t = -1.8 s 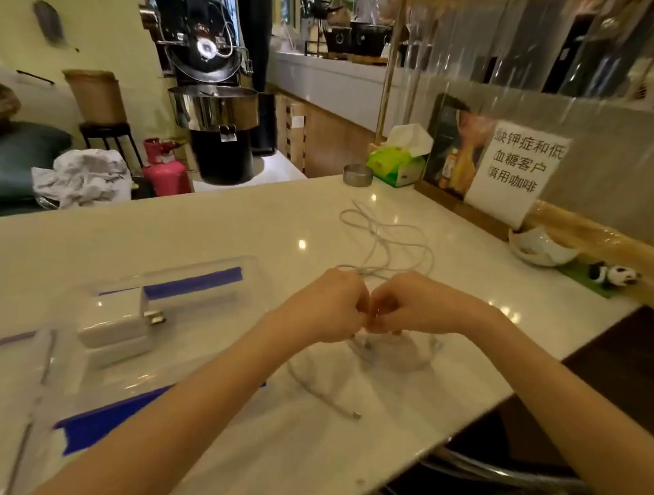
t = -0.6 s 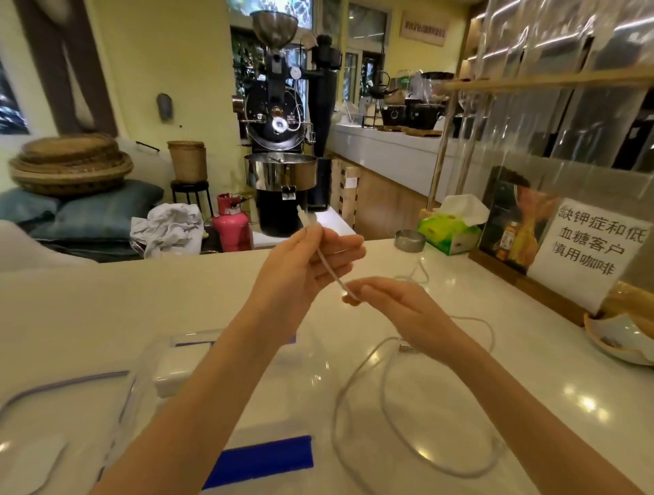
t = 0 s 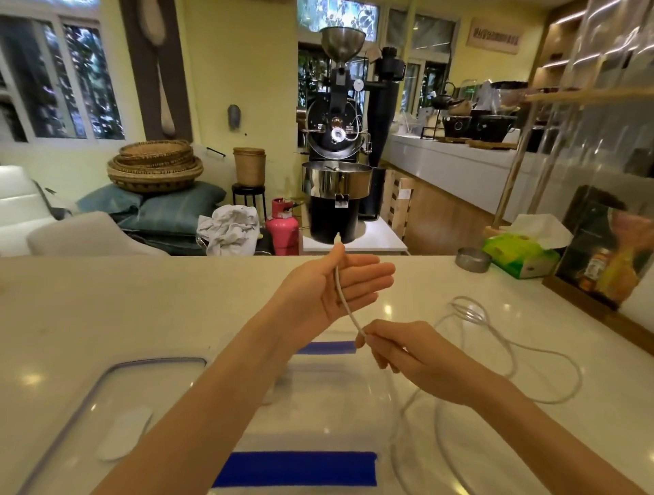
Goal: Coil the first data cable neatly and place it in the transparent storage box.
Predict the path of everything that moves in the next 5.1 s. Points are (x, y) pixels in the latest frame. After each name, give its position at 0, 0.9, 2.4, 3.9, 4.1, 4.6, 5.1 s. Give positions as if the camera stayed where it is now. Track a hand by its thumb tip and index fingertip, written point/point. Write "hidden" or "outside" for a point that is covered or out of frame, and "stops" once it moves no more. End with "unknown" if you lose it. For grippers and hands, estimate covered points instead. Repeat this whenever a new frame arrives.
white data cable: (386, 373) (383, 310) (399, 304) (354, 291) (360, 281) (349, 277) (325, 295)
left hand: (339, 244)/(381, 261) (356, 255)/(386, 266) (367, 262)/(382, 284) (272, 221)/(293, 221) (265, 212)/(288, 213) (244, 204)/(269, 200) (235, 183)/(257, 179)
right hand: (364, 334)/(348, 343) (361, 254)/(358, 271) (356, 261)/(366, 264) (359, 288)/(353, 285) (380, 285)/(376, 282) (389, 291)/(392, 286) (375, 315)/(376, 312)

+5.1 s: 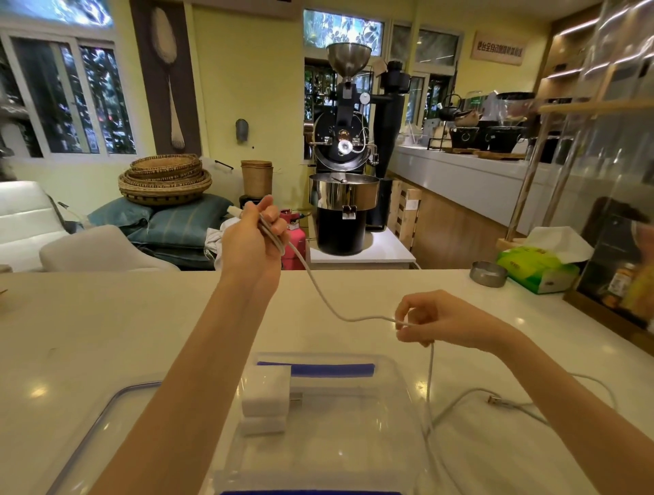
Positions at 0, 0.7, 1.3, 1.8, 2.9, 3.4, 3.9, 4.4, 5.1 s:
white data cable: (342, 316) (324, 304) (356, 332) (363, 325) (321, 299) (337, 313) (360, 298) (323, 297) (351, 340)
left hand: (249, 201)/(272, 198) (275, 185)/(294, 181) (331, 259)/(356, 272) (377, 277)/(395, 298) (308, 255)/(343, 255) (337, 253)/(378, 265) (364, 287)/(384, 317) (305, 249)/(351, 255) (363, 296)/(389, 330)
right hand: (394, 336)/(395, 333) (392, 337)/(399, 355) (373, 304)/(351, 305) (342, 305)/(344, 323) (329, 339)/(323, 332) (350, 336)/(389, 343) (358, 286)/(349, 303) (315, 337)/(308, 376) (359, 321)/(376, 336)

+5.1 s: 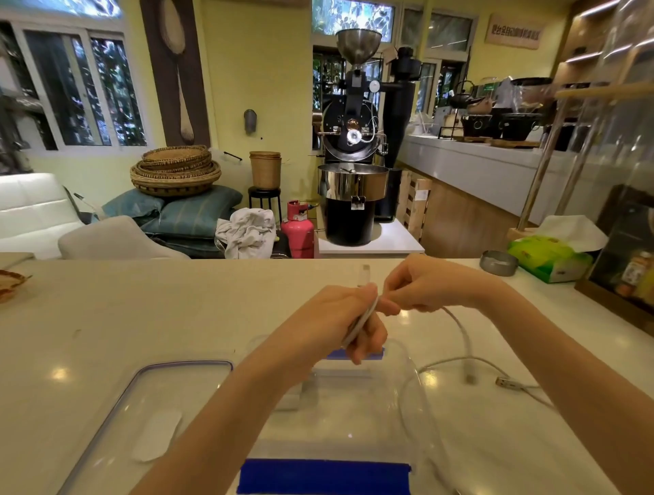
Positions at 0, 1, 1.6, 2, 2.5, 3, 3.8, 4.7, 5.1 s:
white data cable: (362, 322) (346, 298) (351, 310) (353, 312) (356, 308) (345, 290) (357, 308) (360, 298) (357, 305)
left hand: (374, 279)/(400, 312) (329, 255)/(366, 259) (329, 266)/(348, 283) (324, 270)/(351, 303) (341, 282)/(351, 313) (324, 273)/(345, 298) (339, 285)/(356, 311) (349, 283)/(367, 303) (350, 289)/(363, 310)
right hand: (370, 304)/(387, 318) (351, 323)/(353, 325) (364, 313)/(350, 330) (363, 304)/(359, 330) (367, 297)/(361, 321) (365, 296)/(357, 308) (358, 302)/(354, 286) (385, 272)/(399, 258) (371, 293)/(367, 287)

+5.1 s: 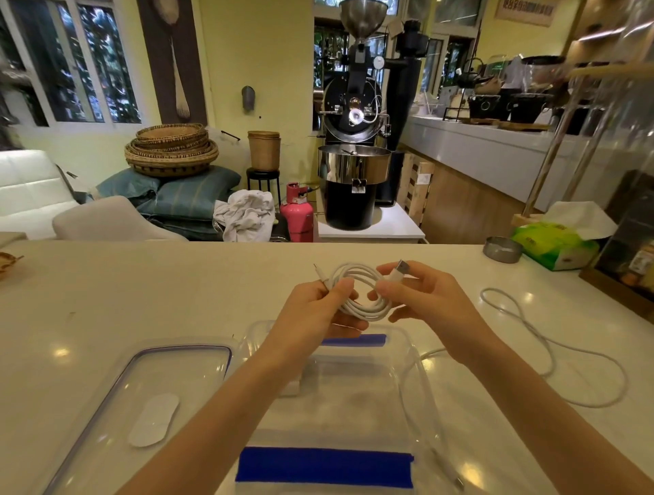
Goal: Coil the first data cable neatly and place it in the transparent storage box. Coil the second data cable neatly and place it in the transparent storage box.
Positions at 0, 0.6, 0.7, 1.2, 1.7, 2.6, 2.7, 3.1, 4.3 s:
white data cable: (360, 292) (375, 357) (376, 364) (379, 381) (378, 385) (378, 378) stops
white data cable: (547, 349) (547, 349) (547, 349) (547, 349) (547, 349) (547, 349) (547, 349) (604, 376) (508, 280)
left hand: (353, 275)/(367, 297) (362, 349)/(351, 361) (361, 361)/(347, 374) (350, 370)/(345, 385) (347, 369)/(350, 370) (474, 345)/(476, 339) (502, 352)/(504, 345) (525, 359)/(516, 356) (408, 313)/(424, 323)
right hand: (375, 280)/(371, 274) (376, 346)/(381, 331) (374, 356)/(381, 340) (374, 361)/(372, 334) (380, 350)/(374, 337) (507, 331)/(494, 328) (518, 358)/(505, 348) (526, 358)/(520, 355) (467, 262)/(460, 251)

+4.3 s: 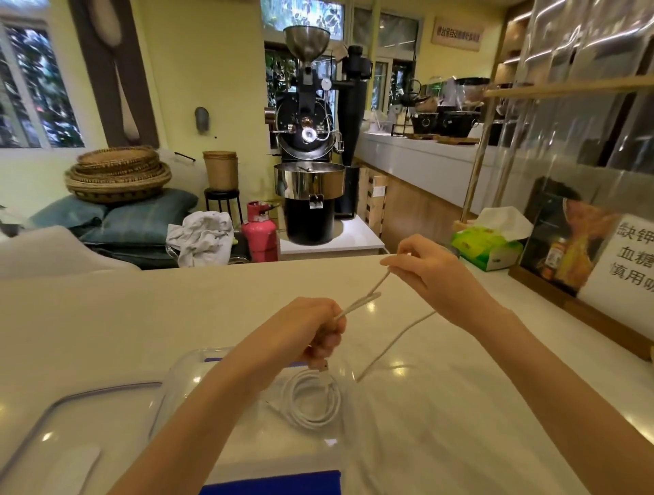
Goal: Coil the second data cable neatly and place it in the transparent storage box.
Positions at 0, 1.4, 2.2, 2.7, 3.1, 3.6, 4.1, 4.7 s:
white data cable: (373, 294) (274, 292) (284, 286) (276, 296) (283, 261) (264, 276) (237, 301) (236, 275)
left hand: (332, 328)/(342, 336) (275, 258)/(278, 263) (281, 223)/(289, 222) (307, 225)/(331, 227) (327, 258)/(356, 283) (276, 212)/(297, 231) (281, 237)/(302, 238) (303, 265)/(311, 315)
right hand: (392, 272)/(387, 262) (360, 266)/(351, 265) (319, 294)/(310, 297) (324, 300)/(319, 302) (341, 244)/(336, 228) (319, 271)/(303, 266) (281, 333)/(261, 327) (314, 244)/(307, 236)

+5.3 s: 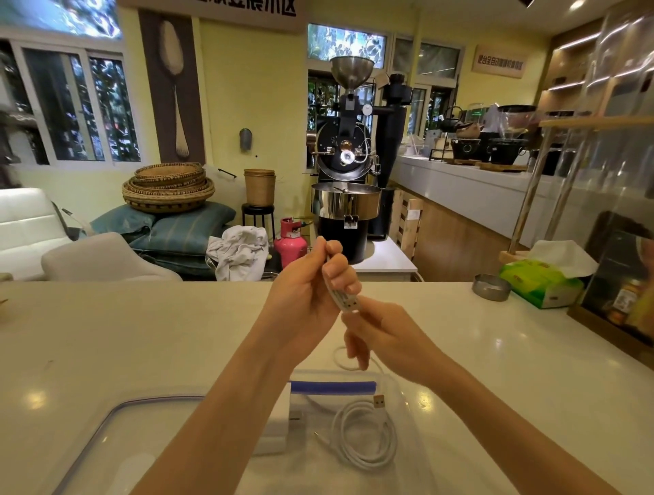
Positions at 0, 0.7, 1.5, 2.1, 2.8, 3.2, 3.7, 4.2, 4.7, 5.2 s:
white data cable: (342, 294) (338, 318) (326, 290) (354, 321) (336, 303) (332, 308) (346, 316) (330, 313) (345, 314) (364, 328)
left hand: (324, 231)/(336, 248) (344, 282)/(357, 320) (304, 235)/(322, 241) (363, 285)/(383, 326) (327, 260)/(344, 278) (309, 263)/(319, 292) (330, 302)/(341, 329) (307, 302)/(322, 329) (325, 308)/(336, 335) (346, 326)/(354, 352)
right hand: (341, 313)/(330, 325) (354, 307)/(347, 303) (351, 337)/(327, 331) (373, 294)/(360, 290) (359, 301)/(356, 341) (351, 310)/(345, 347) (366, 311)/(364, 334) (376, 329)/(358, 340) (374, 316)/(363, 327) (387, 301)/(372, 297)

